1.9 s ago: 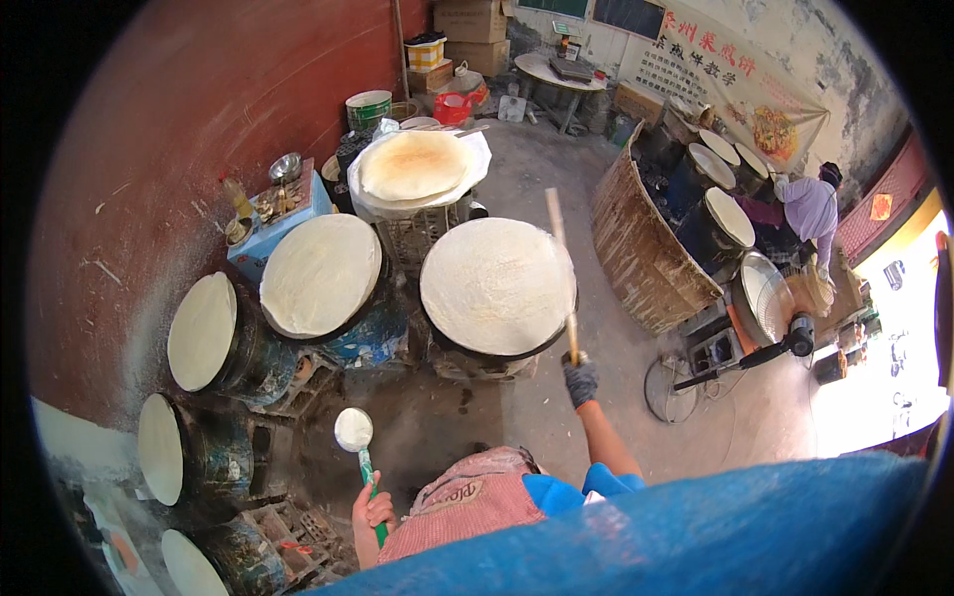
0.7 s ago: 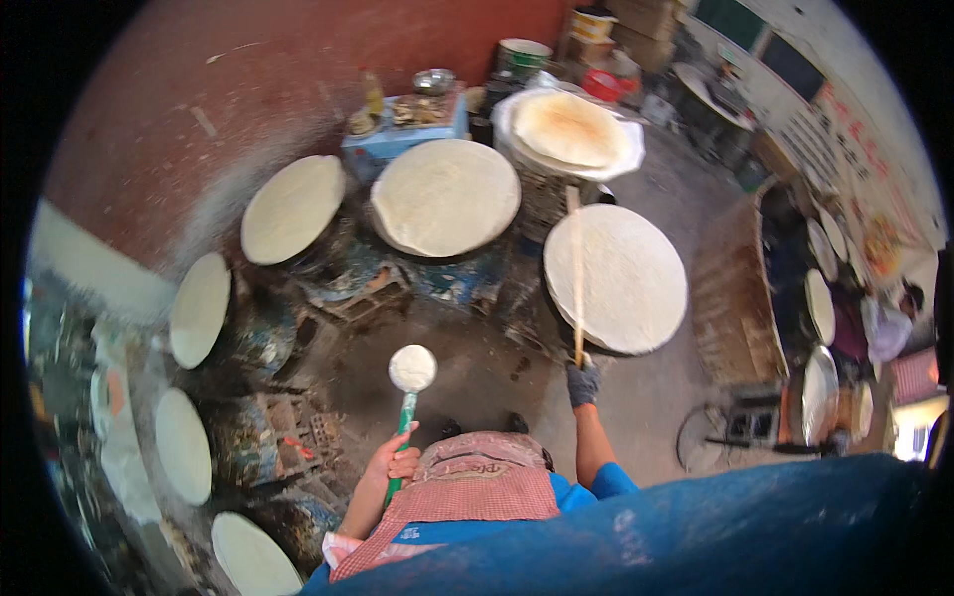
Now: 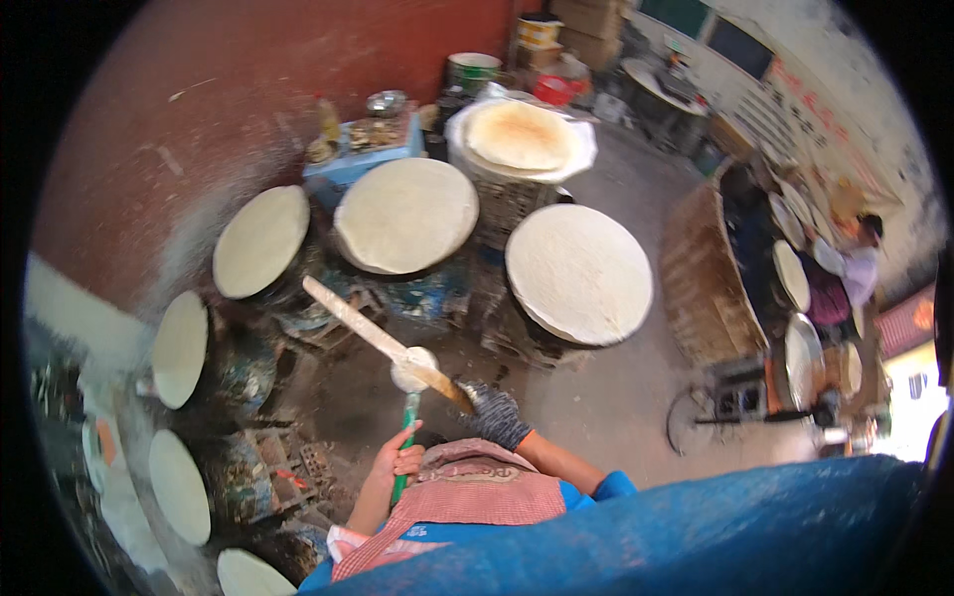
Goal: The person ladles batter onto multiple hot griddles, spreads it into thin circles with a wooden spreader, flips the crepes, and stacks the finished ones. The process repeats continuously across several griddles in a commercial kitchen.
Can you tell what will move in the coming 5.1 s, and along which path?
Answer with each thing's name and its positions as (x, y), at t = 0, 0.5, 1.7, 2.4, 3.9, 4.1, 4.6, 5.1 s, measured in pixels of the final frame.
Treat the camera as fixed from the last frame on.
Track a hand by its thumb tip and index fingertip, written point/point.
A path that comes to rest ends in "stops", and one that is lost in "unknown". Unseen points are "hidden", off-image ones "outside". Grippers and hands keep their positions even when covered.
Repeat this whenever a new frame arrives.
green-handled metal ladle: (411, 408) (404, 403) (310, 370) (337, 317) (359, 576) outside outside hidden
long wooden spreader: (388, 344) (339, 448) (294, 401) (335, 352) outside outside outside hidden
large thin round crepe: (405, 215) (405, 215) (377, 173) (518, 148) hidden hidden hidden hidden
left hand: (407, 429)/(416, 422) (404, 439)/(409, 430) (315, 394)/(318, 384) (340, 344)/(347, 329) (369, 564)/(375, 562) outside outside unknown
right hand: (455, 414)/(459, 384) (405, 467)/(387, 433) (387, 179)/(397, 178) (570, 151)/(575, 154) (355, 529)/(341, 539) (331, 591)/(324, 582) (366, 595)/(359, 587) outside

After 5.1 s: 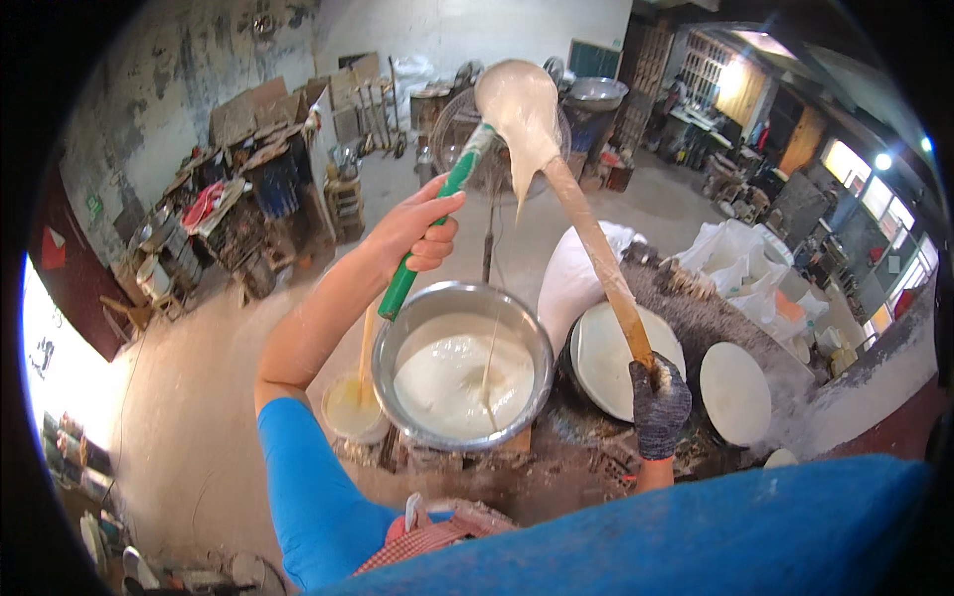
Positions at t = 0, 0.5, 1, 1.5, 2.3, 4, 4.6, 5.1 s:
green-handled metal ladle: (465, 167) (592, 340) outside outside outside outside outside outside
long wooden spreader: (593, 246) (624, 415) outside outside outside outside outside outside
left hand: (456, 206)/(463, 193) (562, 374)/(575, 366) outside outside outside outside outside outside
right hand: (633, 374)/(646, 364) (602, 525)/(605, 525) outside outside outside outside outside outside

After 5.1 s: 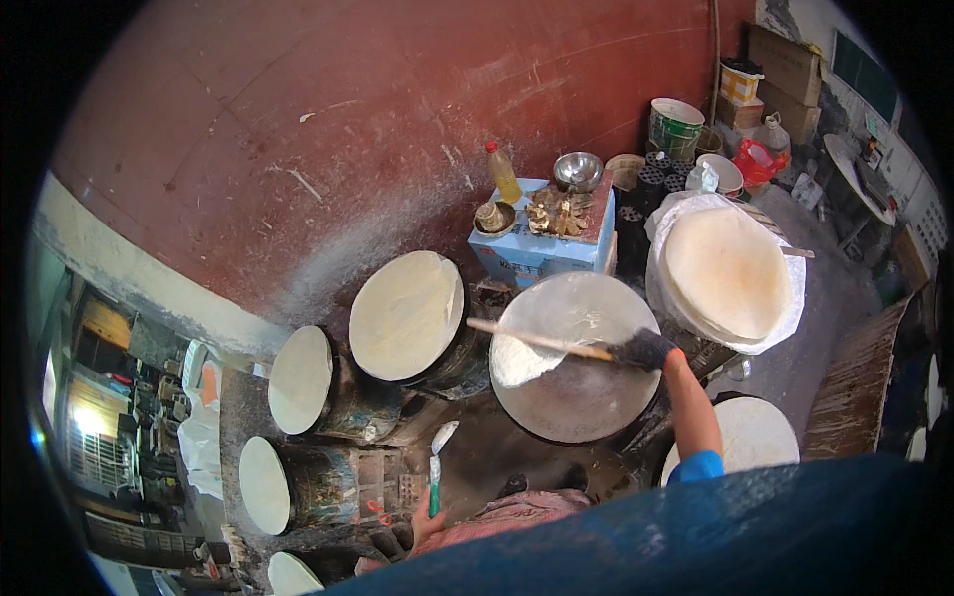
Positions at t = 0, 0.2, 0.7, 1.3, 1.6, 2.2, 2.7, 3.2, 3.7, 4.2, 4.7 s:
green-handled metal ladle: (435, 468) (437, 472) (436, 485) (421, 478) (405, 483) (393, 501) (422, 496) (433, 485) (431, 485) (411, 474) (450, 433)
long wooden spreader: (543, 341) (575, 385) (582, 394) (640, 457) (513, 407) (597, 424) (587, 413) (595, 426) (558, 371) (627, 375) (623, 391)
left hand: (443, 512)/(428, 486) (445, 515)/(429, 490) (445, 525)/(429, 499) (420, 524)/(412, 498) (406, 523)/(399, 495) (393, 539)/(397, 518) (417, 533)/(420, 512) (435, 523)/(433, 503) (431, 522)/(428, 503) (412, 511)/(414, 489) (456, 461)/(449, 451)
right hand: (629, 359)/(627, 356) (650, 376)/(644, 375) (668, 382)/(666, 380) (689, 518)/(689, 513) (545, 493)/(556, 486) (575, 484)/(584, 480) (591, 490)/(598, 485) (611, 481)/(617, 478) (604, 439)/(609, 433) (628, 447)/(635, 443) (634, 472)/(639, 455)

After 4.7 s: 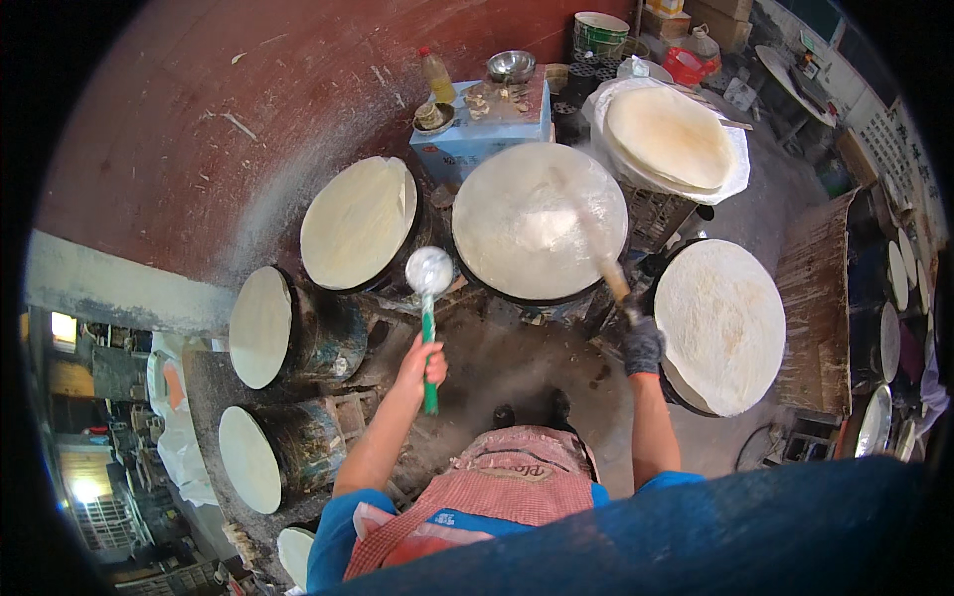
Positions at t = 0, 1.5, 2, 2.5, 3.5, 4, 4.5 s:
green-handled metal ladle: (428, 316) (502, 410) (497, 417) (462, 401) (473, 369) (441, 463) outside
long wooden spreader: (593, 246) (469, 427) (470, 435) (440, 422) (464, 400) (432, 488) outside
large thin round crepe: (718, 325) (718, 325) (729, 320) (786, 204) (675, 135) hidden hidden
left hand: (441, 346)/(431, 337) (499, 437)/(509, 425) (492, 441)/(502, 431) (462, 422)/(469, 416) (477, 399)/(487, 380) (462, 463)/(468, 462) outside
right hand: (624, 326)/(625, 309) (615, 414)/(621, 394) (704, 355)/(707, 355) (812, 167)/(817, 163) (721, 165)/(735, 174) (481, 465)/(454, 458) (414, 571)/(405, 563)

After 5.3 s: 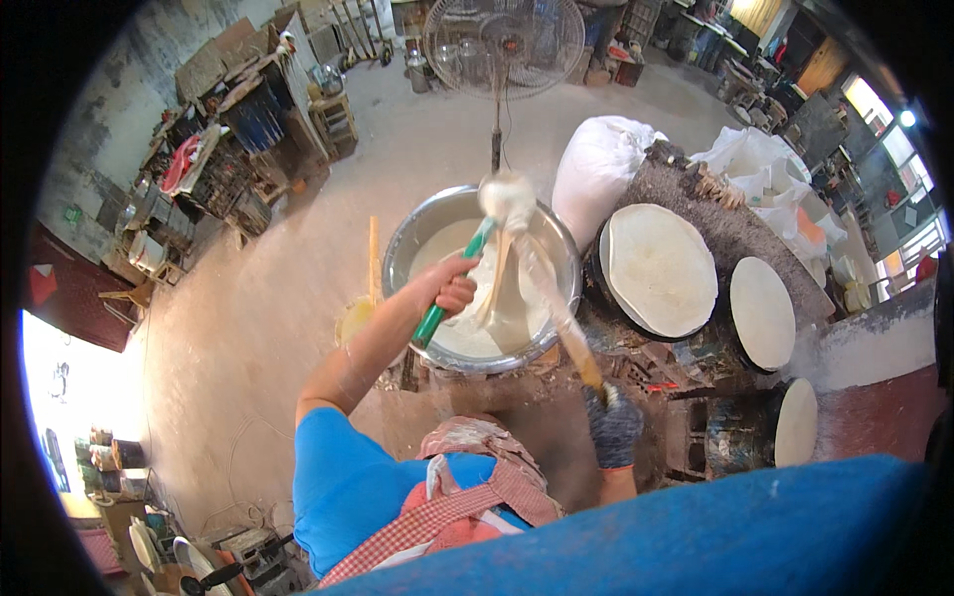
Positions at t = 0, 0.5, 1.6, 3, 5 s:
green-handled metal ladle: (473, 250) (472, 115) outside outside outside
long wooden spreader: (562, 316) (602, 203) outside outside outside
left hand: (472, 263)/(476, 261) (469, 173)/(466, 154) outside outside outside
right hand: (591, 394)/(602, 388) (625, 334)/(635, 323) outside outside outside

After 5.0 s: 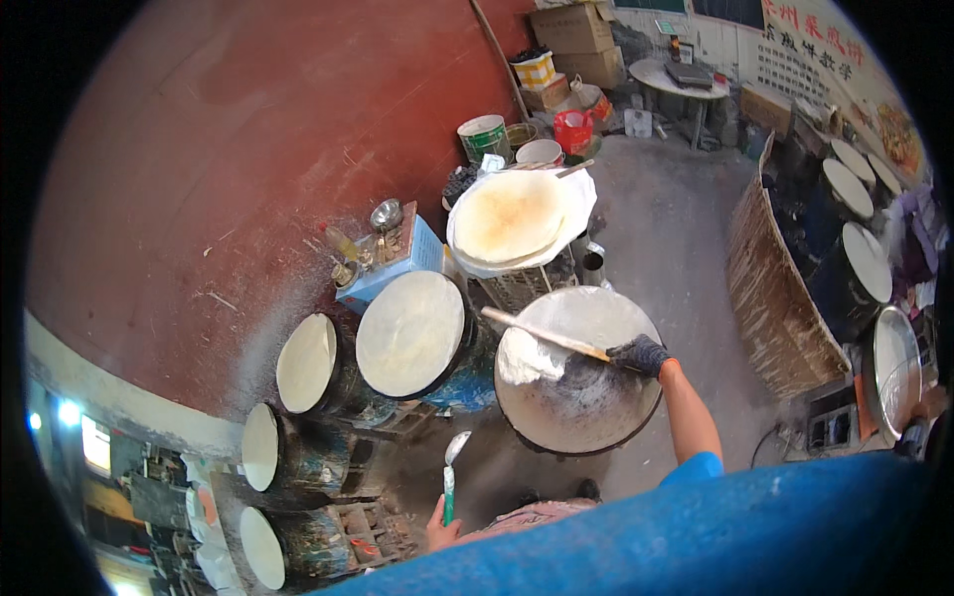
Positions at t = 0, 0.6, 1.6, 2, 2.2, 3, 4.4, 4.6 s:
green-handled metal ladle: (449, 477) (446, 488) (421, 510) (412, 518) (409, 515) (440, 503) (437, 493) (447, 476)
long wooden spreader: (549, 337) (563, 391) (539, 433) (553, 426) (578, 439) (624, 422) (656, 355) (592, 386)
left hand: (460, 522)/(444, 495) (457, 532)/(440, 505) (422, 545)/(415, 516) (412, 553)/(413, 526) (410, 554)/(411, 528) (440, 545)/(441, 518) (440, 526)/(441, 505) (450, 507)/(453, 487)
right hand: (625, 361)/(628, 357) (645, 397)/(653, 400) (572, 510)/(579, 502) (565, 509)/(576, 500) (580, 500)/(590, 496) (615, 489)/(618, 484) (656, 434)/(663, 427) (643, 451)/(649, 438)

